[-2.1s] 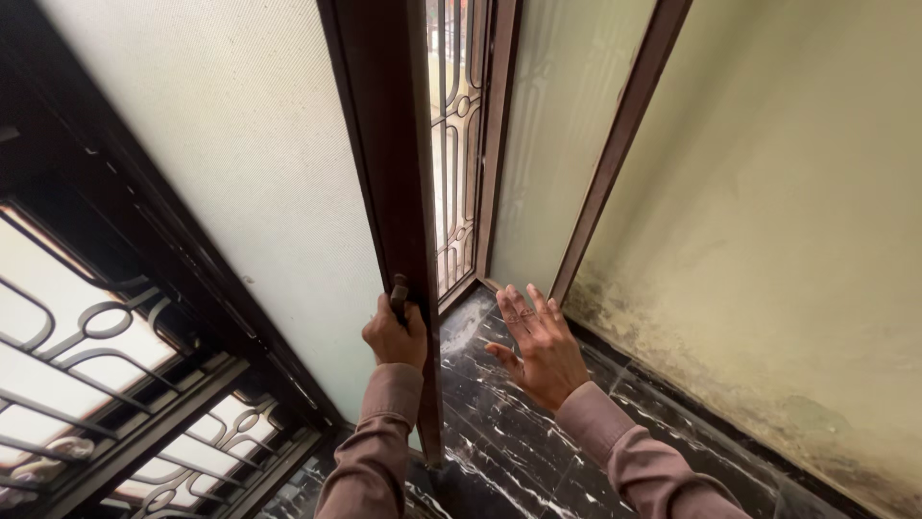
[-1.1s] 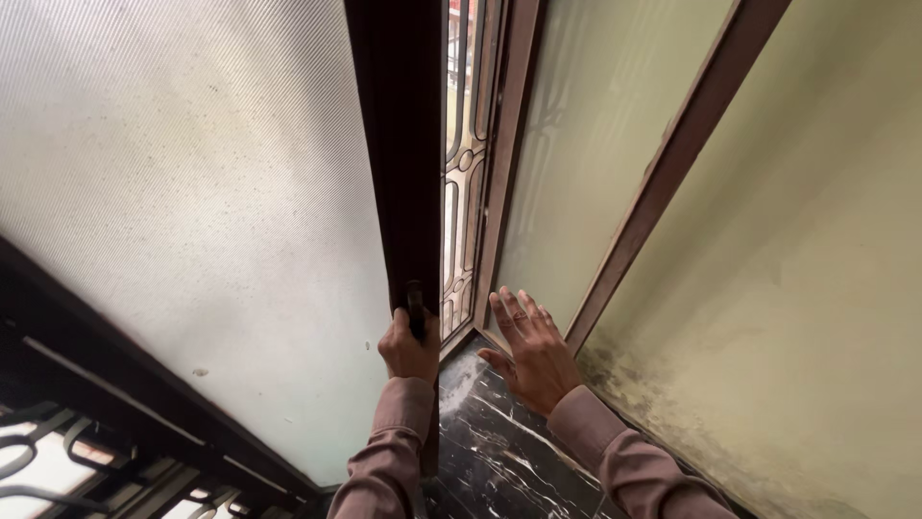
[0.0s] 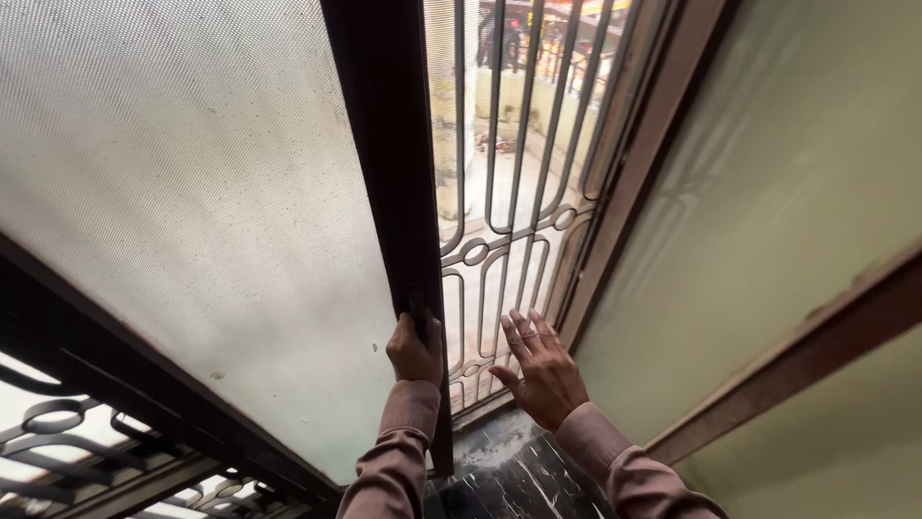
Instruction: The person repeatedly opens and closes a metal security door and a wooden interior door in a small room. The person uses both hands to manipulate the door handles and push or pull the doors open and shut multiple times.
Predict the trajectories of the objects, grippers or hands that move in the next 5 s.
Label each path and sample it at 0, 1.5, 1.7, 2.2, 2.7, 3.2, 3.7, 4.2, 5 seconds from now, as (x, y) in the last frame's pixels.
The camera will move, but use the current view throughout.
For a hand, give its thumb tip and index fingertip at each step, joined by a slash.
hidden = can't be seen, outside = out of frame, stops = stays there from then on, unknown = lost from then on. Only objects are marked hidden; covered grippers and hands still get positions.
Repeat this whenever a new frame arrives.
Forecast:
wood-framed frosted glass panel: (238, 231) (232, 251) (234, 249) (235, 257) (227, 266) (230, 266) (228, 277) (419, 296) (419, 296)
left hand: (433, 316)/(419, 323) (397, 292)/(388, 301) (395, 291)/(388, 300) (400, 292)/(392, 302) (397, 297)/(390, 309) (403, 294)/(394, 306) (408, 297)/(394, 305) (457, 347)/(446, 331) (650, 354)/(640, 307)
right hand: (490, 369)/(508, 317) (463, 344)/(475, 292) (463, 344)/(473, 294) (459, 342)/(473, 289) (454, 347)/(470, 296) (452, 349)/(469, 295) (468, 356)/(486, 303) (521, 361)/(542, 310) (671, 380)/(706, 331)

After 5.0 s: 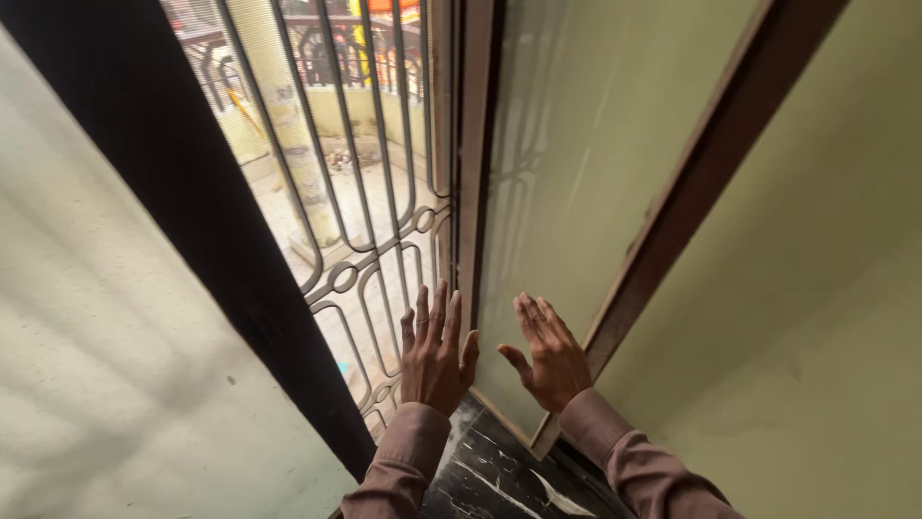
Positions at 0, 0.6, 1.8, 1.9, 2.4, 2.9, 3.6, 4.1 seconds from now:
wood-framed frosted glass panel: (591, 180) (591, 180) (524, 176) (517, 175) (495, 179) (510, 177) (516, 178) (497, 187)
left hand: (472, 331)/(455, 292) (535, 329)/(523, 285) (502, 321)/(475, 284) (494, 319)/(468, 281) (454, 318)/(426, 291) (436, 322)/(398, 294) (409, 329)/(370, 305) (383, 317)/(356, 304)
right hand: (498, 350)/(520, 300) (601, 322)/(621, 287) (611, 256)/(591, 237) (604, 258)/(585, 238) (557, 272)/(547, 251) (533, 280)/(528, 286) (499, 281)/(493, 286) (466, 275)/(454, 271)

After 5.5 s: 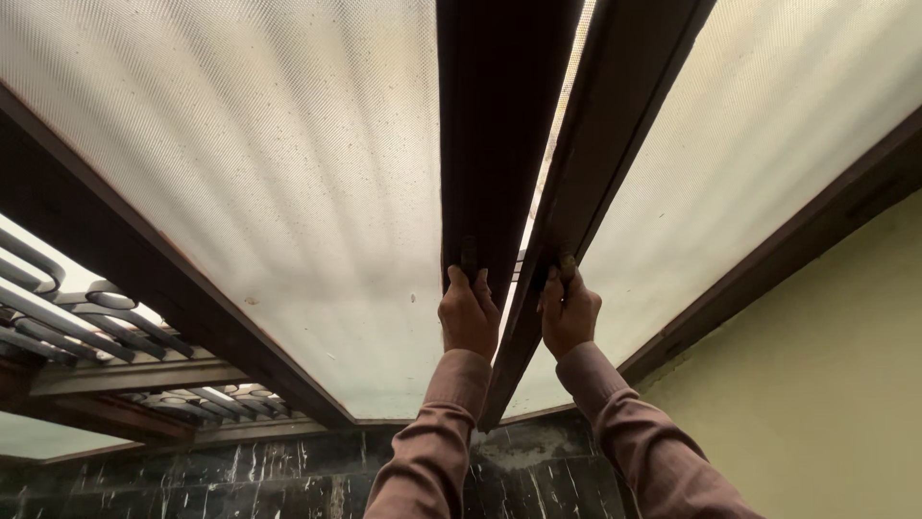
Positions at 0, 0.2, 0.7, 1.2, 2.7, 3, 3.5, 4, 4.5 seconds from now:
wood-framed frosted glass panel: (303, 202) (282, 210) (268, 219) (265, 217) (280, 226) stops
wood-framed frosted glass panel: (706, 195) (687, 195) (675, 191) (669, 187) (653, 178) stops
left hand: (482, 270)/(472, 279) (474, 272)/(462, 279) (469, 274)/(458, 280) (463, 271)/(452, 279) (467, 287)/(436, 267) (465, 308)/(431, 271) (387, 337)/(339, 298) (261, 399)/(192, 375) (134, 492)/(34, 487)
right hand: (551, 272)/(543, 276) (541, 268)/(533, 272) (533, 264)/(527, 268) (527, 263)/(522, 270) (517, 264)/(528, 264) (517, 301)/(534, 296) (414, 333)/(427, 296) (297, 387)/(301, 333) (183, 456)/(175, 391)

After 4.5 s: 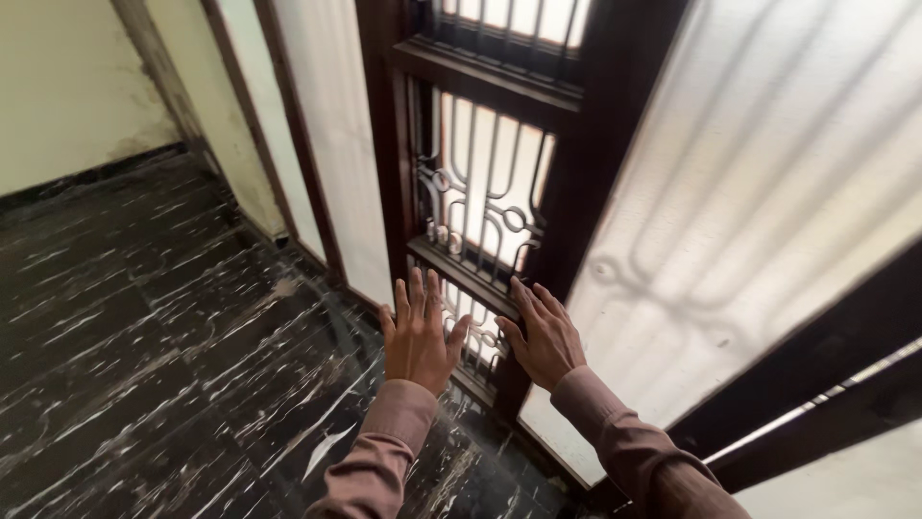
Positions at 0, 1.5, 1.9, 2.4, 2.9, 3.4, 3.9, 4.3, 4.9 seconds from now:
left hand: (468, 317)/(431, 273) (118, 258)/(42, 242) (64, 230)/(1, 210) (43, 206)/outside (29, 191)/outside (20, 187)/outside (7, 164)/outside (11, 139)/outside (13, 124)/outside
right hand: (499, 319)/(517, 278) (153, 252)/(153, 200) (115, 224)/(111, 173) (94, 200)/(91, 153) (68, 191)/(64, 143) (45, 186)/(43, 140) (38, 164)/(34, 120) (40, 149)/(40, 112) (41, 132)/(37, 94)

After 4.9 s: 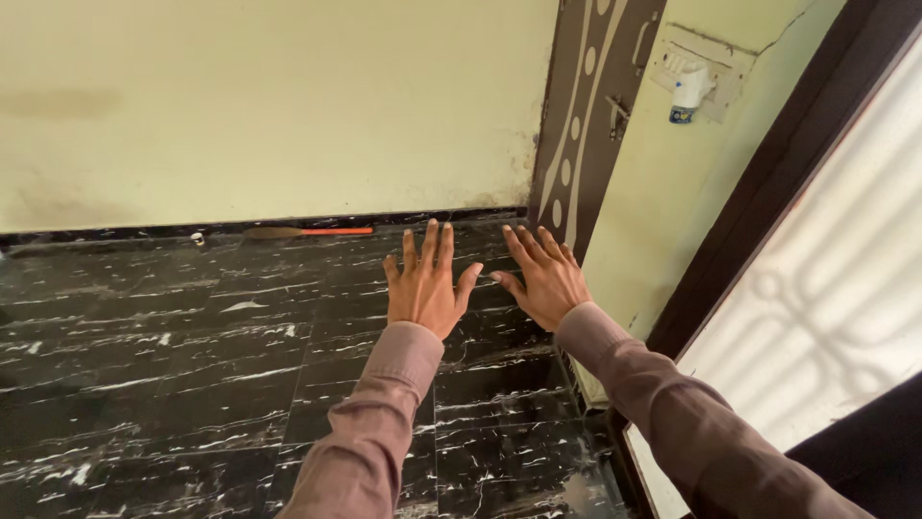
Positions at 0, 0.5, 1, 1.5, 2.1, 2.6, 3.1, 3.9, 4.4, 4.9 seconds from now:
brown patterned wooden door: (583, 127) (583, 127) (583, 127) (583, 127) (583, 127) (583, 127) (583, 127) (583, 127) (583, 127) (690, 39)
left hand: (478, 266)/(446, 225) (477, 245)/(453, 208) (481, 231)/(460, 197) (495, 210)/(476, 179) (529, 170)/(516, 142) (563, 156)/(552, 132) (591, 145)/(585, 118) (663, 143)/(661, 117) (727, 129)/(716, 116) (766, 93)/(750, 95)
right hand: (494, 275)/(510, 225) (501, 256)/(517, 212) (502, 238)/(520, 202) (513, 219)/(531, 181) (541, 188)/(558, 158) (580, 172)/(603, 151) (615, 158)/(643, 134) (667, 174)/(710, 146) (691, 176)/(731, 161) (688, 188)/(727, 179)

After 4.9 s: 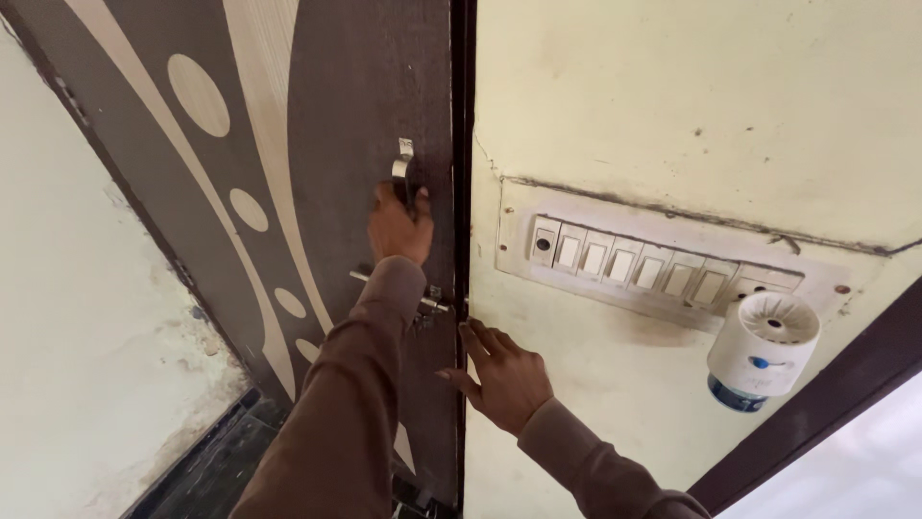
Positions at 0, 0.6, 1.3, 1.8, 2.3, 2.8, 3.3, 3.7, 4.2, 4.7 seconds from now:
brown patterned wooden door: (310, 231) (291, 239) (266, 288) (219, 331) (139, 381) (84, 452) (44, 481) (11, 450) outside outside
left hand: (421, 191)/(400, 195) (396, 203)/(388, 208) (359, 276)/(361, 277) (300, 327)/(308, 328) (204, 401)/(221, 398) (109, 465)/(119, 455) outside outside outside outside
right hand: (443, 374)/(469, 325) (446, 355)/(465, 309) (463, 330)/(468, 299) (393, 325)/(391, 296) (290, 356)/(270, 339) (230, 371)/(219, 403) (169, 392)/(160, 429) (111, 392)/(111, 431) (50, 420)/(56, 459) outside

